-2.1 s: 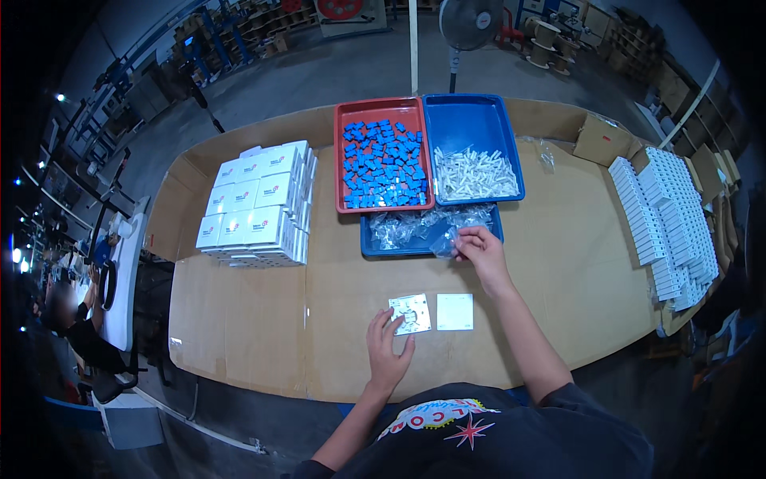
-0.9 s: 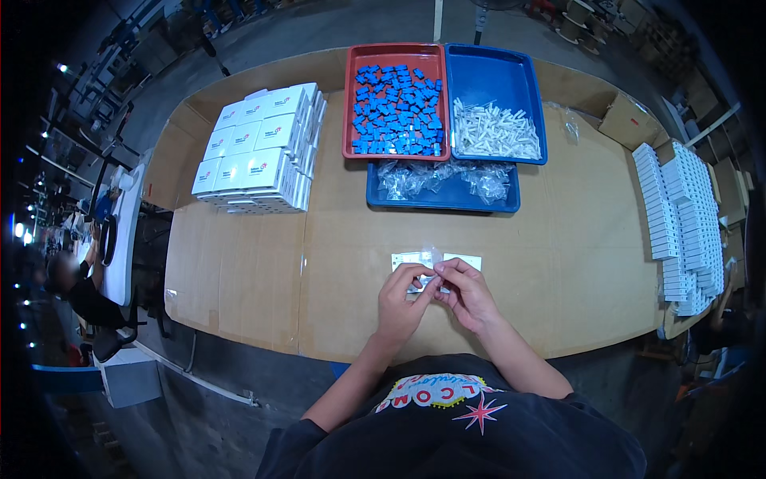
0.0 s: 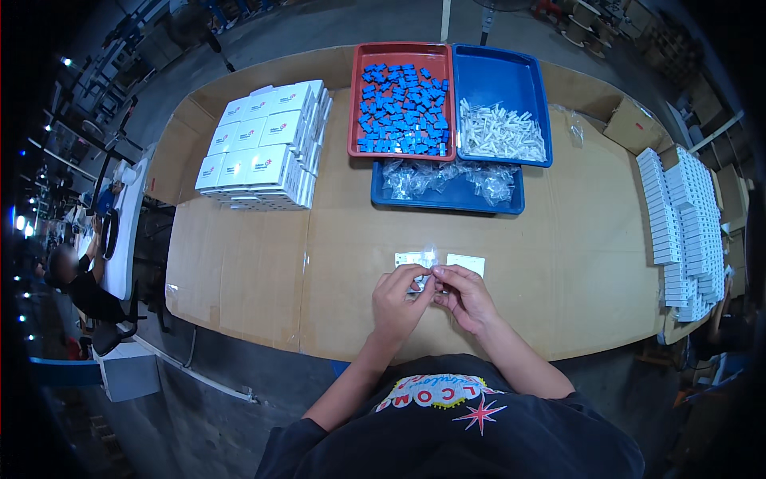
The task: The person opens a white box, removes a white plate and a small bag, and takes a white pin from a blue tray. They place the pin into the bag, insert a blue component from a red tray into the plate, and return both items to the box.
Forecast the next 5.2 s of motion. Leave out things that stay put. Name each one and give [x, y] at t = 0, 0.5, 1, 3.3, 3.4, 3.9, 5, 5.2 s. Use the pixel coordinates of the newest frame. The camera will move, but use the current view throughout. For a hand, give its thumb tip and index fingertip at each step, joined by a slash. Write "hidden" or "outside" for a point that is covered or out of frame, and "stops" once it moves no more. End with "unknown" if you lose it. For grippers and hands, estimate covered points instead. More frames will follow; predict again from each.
small clear plastic bag: [429, 268] [437, 272] [436, 277] hidden [429, 309] [421, 303] stops
left hand: [433, 283]/[427, 272] [430, 280]/[429, 276] [433, 284]/[427, 281] [433, 307]/[444, 302] [425, 295]/[441, 299] [411, 283]/[436, 297] [415, 282]/[440, 294] [416, 281]/[443, 292]
right hand: [441, 271]/[434, 269] [439, 272]/[435, 270] [442, 272]/[442, 265] [434, 301]/[426, 307] [445, 289]/[439, 295] [517, 122]/[514, 118] [507, 123]/[505, 122] [522, 112]/[523, 112]

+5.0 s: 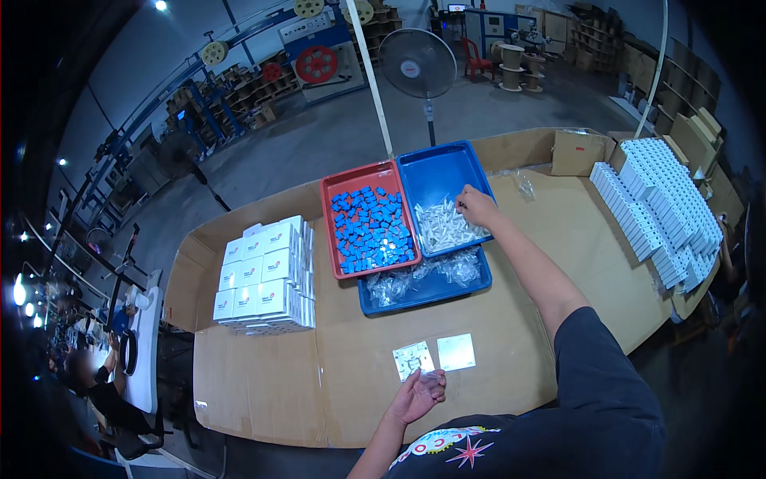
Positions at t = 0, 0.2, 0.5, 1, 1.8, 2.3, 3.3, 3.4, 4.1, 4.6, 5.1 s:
small metal screw: hidden [472, 193] [478, 221] [450, 365] [434, 374] hidden hidden hidden hidden hidden hidden
white plastic pin: hidden hidden hidden hidden hidden hidden hidden hidden [471, 190] [458, 313] [439, 375]
right hand: [462, 209]/[461, 209] [472, 194]/[473, 194] [486, 217]/[481, 218] [456, 363]/[457, 359] [440, 375]/[436, 374] [431, 380]/[435, 385] [470, 233]/[468, 228] [475, 207]/[473, 201] [471, 195]/[470, 191] [461, 312]/[457, 308] [446, 371]/[442, 366]

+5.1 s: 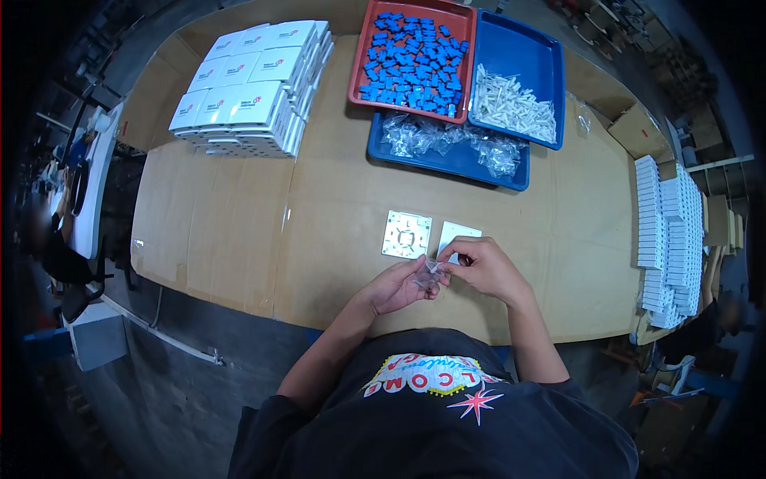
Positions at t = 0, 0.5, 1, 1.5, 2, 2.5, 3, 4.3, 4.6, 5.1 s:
white plastic pin: [434, 267] [429, 274] hidden hidden hidden [416, 283] stops
right hand: [446, 265]/[442, 258] [438, 272]/[435, 269] [434, 269]/[427, 273] [425, 274]/[423, 277] [422, 269]/[421, 273] [430, 254]/[422, 254] [527, 121]/[525, 117] [509, 107]/[512, 108] [507, 105]/[508, 102] [522, 105]/[519, 103]

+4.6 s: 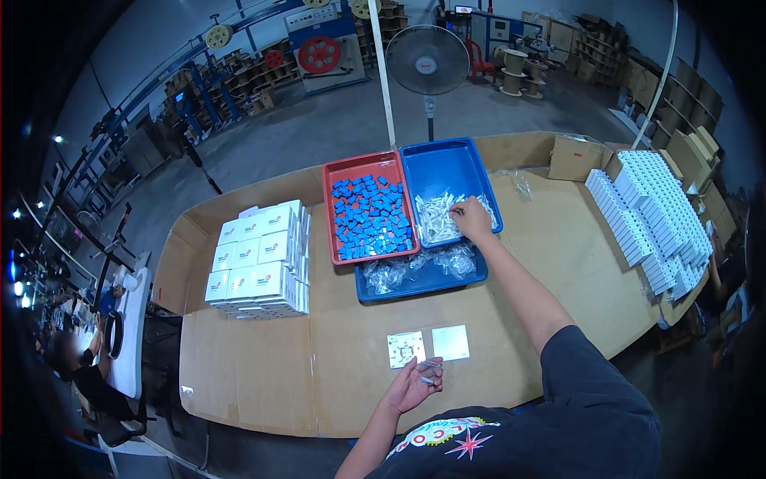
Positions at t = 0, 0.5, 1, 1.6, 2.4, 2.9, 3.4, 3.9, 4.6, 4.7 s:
small clear plastic bag: [427, 372] [429, 373] [423, 373] [423, 357] [426, 365] [425, 365] [423, 361] [419, 360] [425, 370] [425, 370]
white plastic pin: [426, 381] [428, 380] [422, 381] [422, 364] [426, 372] [424, 371] [422, 367] hidden hidden hidden
white plastic pin: hidden [463, 204] [482, 204] [448, 331] [423, 356] hidden hidden hidden hidden hidden
left hand: [413, 356]/[440, 362] [416, 359]/[440, 361] [407, 363]/[431, 361] [405, 346]/[430, 342] [415, 356]/[433, 355] [412, 353]/[430, 350] [411, 352]/[427, 349] [402, 353]/[425, 349] [412, 361]/[434, 359] [412, 361]/[434, 359]
right hand: [453, 215]/[454, 211] [465, 208]/[462, 207] [488, 205]/[481, 202] [446, 333]/[444, 330] [434, 359]/[428, 356] [421, 354]/[419, 359] [423, 345]/[419, 352] [426, 330]/[424, 337] [448, 217]/[452, 210] [447, 218]/[450, 212]

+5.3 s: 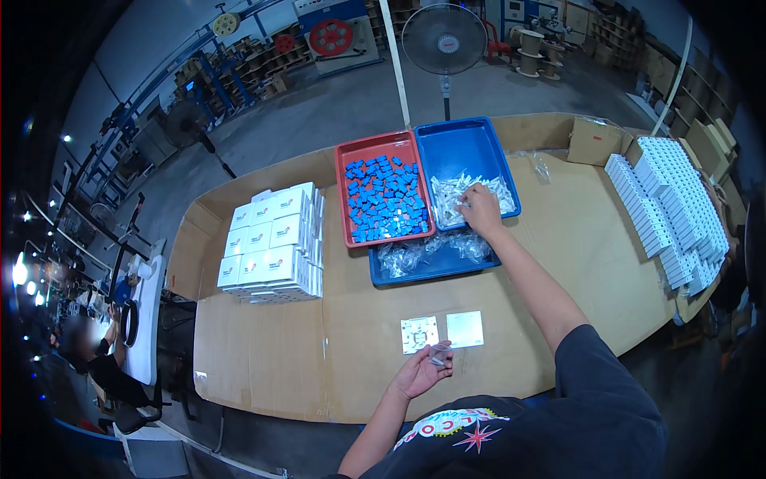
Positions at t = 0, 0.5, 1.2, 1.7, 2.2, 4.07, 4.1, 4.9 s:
small metal screw: hidden [477, 186] [457, 330] [443, 347] hidden hidden hidden hidden
right hand: [458, 209]/[463, 203] [484, 187]/[480, 180] [461, 328]/[459, 323] [451, 343]/[447, 342] [444, 354]/[443, 356] [459, 210]/[455, 208] [461, 207]/[457, 204] [484, 267]/[484, 263]

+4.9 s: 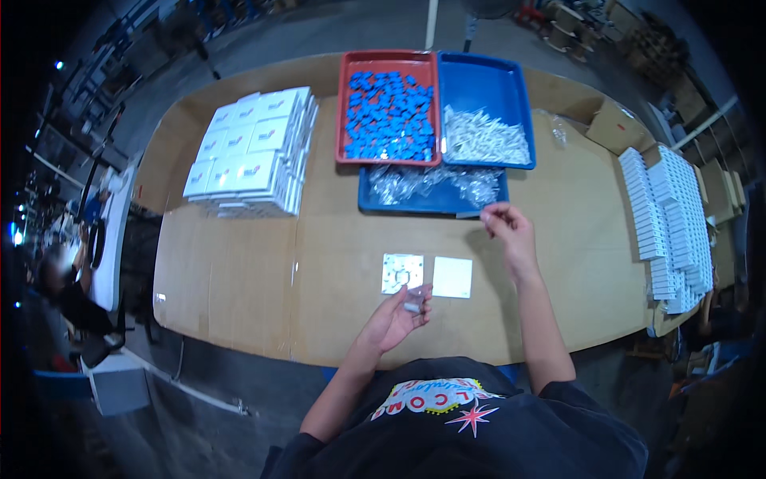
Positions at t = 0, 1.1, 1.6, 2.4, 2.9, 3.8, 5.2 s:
small metal screw: [482, 217] [419, 295] hidden hidden hidden hidden hidden
left hand: [401, 288]/[427, 288] [407, 287]/[426, 291] [414, 295]/[427, 299] [401, 286]/[401, 279] unknown
right hand: [486, 214]/[486, 211] [431, 298]/[426, 295] [424, 288]/[423, 279] [423, 283]/[421, 277] [422, 279]/[421, 275] [418, 283]/[418, 277] [421, 290]/[419, 288]

